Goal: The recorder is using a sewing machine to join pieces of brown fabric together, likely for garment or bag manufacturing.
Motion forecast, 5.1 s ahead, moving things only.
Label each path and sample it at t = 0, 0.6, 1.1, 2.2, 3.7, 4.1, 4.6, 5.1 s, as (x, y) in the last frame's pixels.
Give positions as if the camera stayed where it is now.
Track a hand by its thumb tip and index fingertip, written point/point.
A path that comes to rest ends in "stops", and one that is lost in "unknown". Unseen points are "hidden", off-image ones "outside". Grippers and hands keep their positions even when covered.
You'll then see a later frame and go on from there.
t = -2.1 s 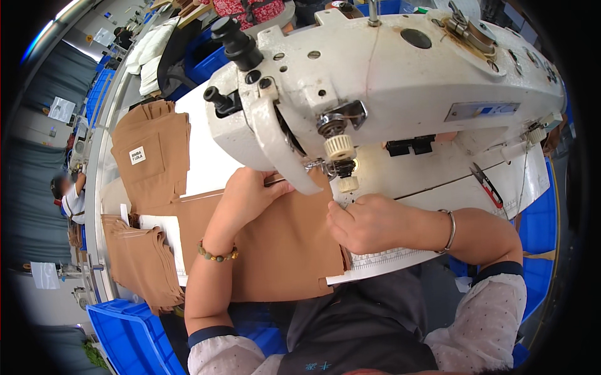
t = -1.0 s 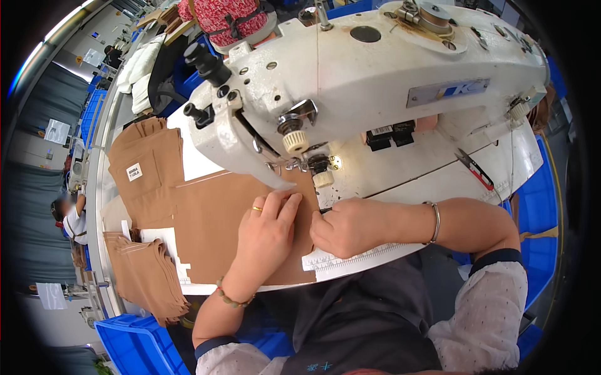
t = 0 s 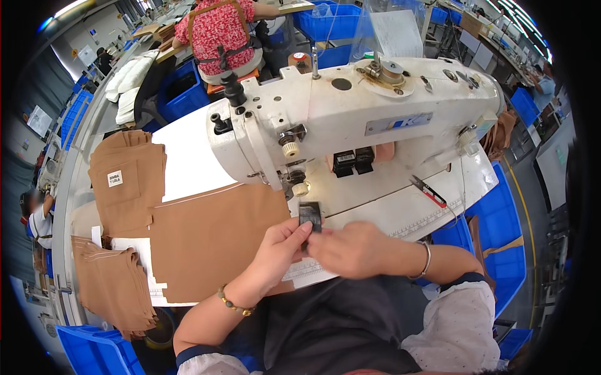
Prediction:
brown layered fabric panel: (216, 239) (216, 239) (216, 239) (216, 239) (216, 239) (223, 236) (219, 235) (233, 255)
black printed care label: (310, 217) (297, 236) (287, 217) (284, 215) (274, 227) (292, 281) (308, 266) (278, 217)
black care label: (364, 160) (361, 161) (291, 218) (286, 213) hidden hidden hidden hidden
left hand: (306, 220)/(322, 226) (295, 228)/(301, 222) (282, 220)/(277, 203) (273, 222)/(271, 214) (273, 223)/(269, 225) (289, 278)/(285, 273) (307, 265)/(305, 262) (271, 212)/(264, 214)
right hand: (330, 249)/(323, 242) (367, 176)/(369, 173) (300, 214)/(305, 200) (304, 217)/(303, 211) (310, 238)/(307, 221) (306, 257)/(293, 250) (286, 224)/(284, 224) (310, 264)/(303, 257)

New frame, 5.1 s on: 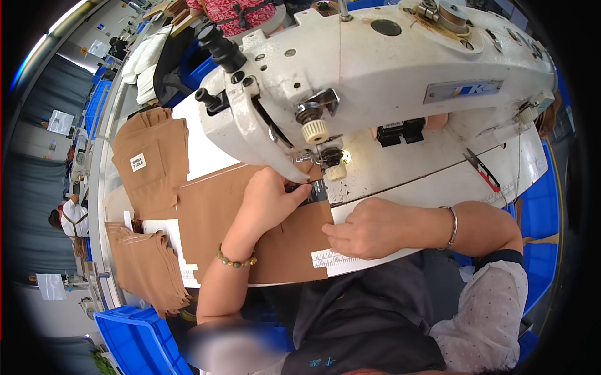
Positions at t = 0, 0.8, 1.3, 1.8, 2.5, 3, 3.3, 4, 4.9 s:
brown layered fabric panel: (263, 234) (263, 235) (264, 238) (256, 230) (260, 226) (246, 222) (246, 222) (247, 224) (240, 202)
black printed care label: (313, 191) (314, 193) (311, 194) (297, 196) (312, 192) hidden hidden hidden hidden
left hand: (304, 186)/(297, 188) (307, 187)/(303, 187) (307, 187)/(303, 187) (263, 194)/(247, 180) (240, 194)/(249, 182) (295, 228)/(313, 204) (293, 229)/(311, 206) (306, 229)/(323, 208) (304, 204)/(314, 176)
right hand: (347, 246)/(340, 238) (343, 246)/(343, 239) (339, 206)/(332, 199) (341, 206)/(337, 203) (339, 205)/(335, 198) (340, 207)/(340, 204) (340, 208)/(340, 204) (341, 192)/(326, 185) (339, 176)/(327, 172)

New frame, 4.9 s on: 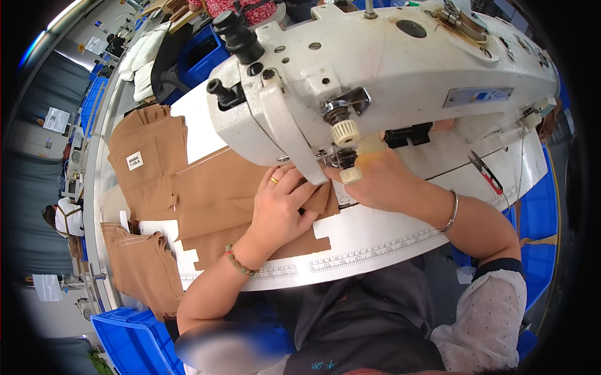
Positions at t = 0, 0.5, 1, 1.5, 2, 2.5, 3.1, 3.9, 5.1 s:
brown layered fabric panel: (242, 202) (246, 203) (246, 205) (239, 196) (220, 191) (208, 186) (255, 212) (273, 252) (286, 251)
left hand: (308, 205)/(319, 177) (311, 216)/(319, 204) (312, 221)/(324, 209) (302, 214)/(322, 200) (288, 182)/(299, 172) (268, 202)/(272, 174) (280, 229)/(275, 226) (308, 212)/(315, 197) (307, 199)/(300, 179)
right hand: (345, 176)/(333, 173) (345, 184)/(333, 177) (347, 200)/(345, 199) (346, 203)/(351, 201) (341, 182)/(341, 180) (344, 195)/(345, 192) (325, 273)/(328, 265) (342, 224)/(335, 215) (338, 227)/(341, 223)

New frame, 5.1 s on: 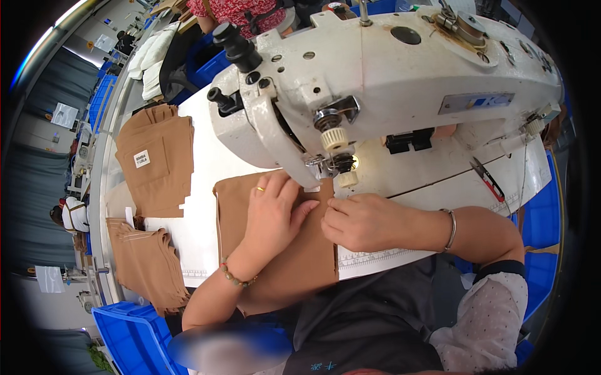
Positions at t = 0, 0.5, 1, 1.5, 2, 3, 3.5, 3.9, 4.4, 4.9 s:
brown layered fabric panel: (286, 251) (282, 247) (283, 248) (285, 248) (287, 248) (287, 249) (282, 230) (286, 241) (288, 243) (292, 244)
left hand: (309, 201)/(302, 182) (308, 200)/(301, 194) (306, 190)/(303, 186) (308, 189)/(310, 184) (310, 200)/(321, 181) (311, 198)/(323, 175) (348, 299)/(343, 276) (334, 301)/(341, 296) (338, 314)/(341, 309) (339, 319)/(346, 312)
right hand: (338, 230)/(342, 226) (346, 227)/(349, 223) (343, 220)/(331, 211) (343, 238)/(339, 215) (339, 231)/(340, 211) (343, 226)/(343, 210) (362, 275)/(358, 263) (356, 301)/(359, 307) (354, 312)/(354, 314) (355, 318)/(354, 321)

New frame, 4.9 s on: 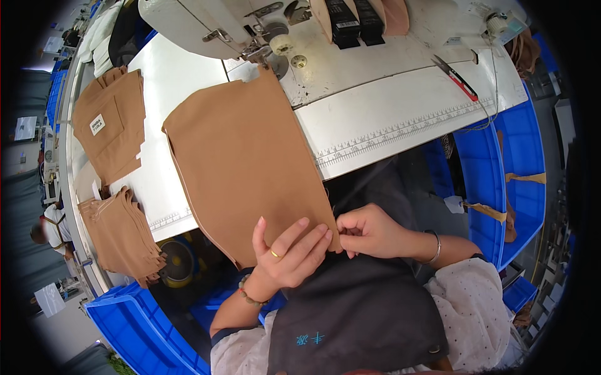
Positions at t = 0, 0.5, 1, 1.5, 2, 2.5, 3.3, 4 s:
brown layered fabric panel: (252, 164) (247, 160) (247, 165) (243, 173) (237, 164) (231, 153) (220, 138) (236, 122)
left hand: (320, 244)/(326, 234) (314, 242)/(321, 235) (201, 237)/(211, 233) (207, 240)/(206, 239) (202, 219)/(196, 225) (191, 191)/(186, 197) (176, 142)/(171, 149) (228, 109)/(222, 95)
right hand: (337, 241)/(337, 245) (342, 236)/(345, 227) (335, 246)/(342, 239) (337, 243)/(347, 236) (330, 227)/(343, 221) (325, 194)/(338, 191) (293, 135)/(302, 132) (291, 108)/(291, 106)

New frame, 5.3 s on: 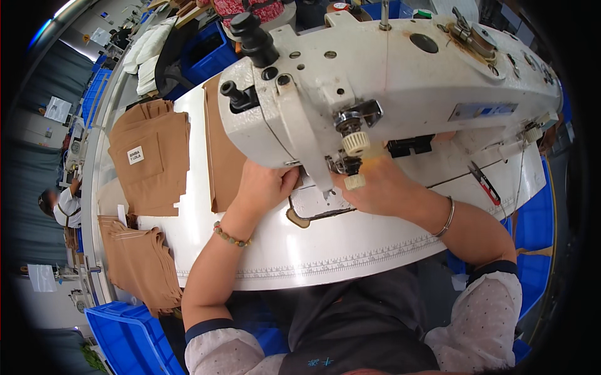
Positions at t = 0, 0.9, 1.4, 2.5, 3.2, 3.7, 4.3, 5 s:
brown layered fabric panel: (227, 164) (232, 215) (245, 218) (247, 218) (248, 215) (249, 216) (254, 219) (259, 216)
left hand: (289, 172)/(295, 165) (301, 188)/(297, 170) (310, 179)/(304, 177) (317, 172)/(303, 171) (310, 166)/(305, 148) (306, 181)/(296, 166) (322, 267)/(320, 270) (325, 272)/(327, 268)
right hand: (348, 188)/(353, 185) (338, 250)/(321, 226) (339, 231)/(336, 224) (341, 228)/(337, 222) (343, 218)/(342, 214) (345, 239)/(348, 234) (347, 271)/(342, 265) (353, 270)/(349, 264)

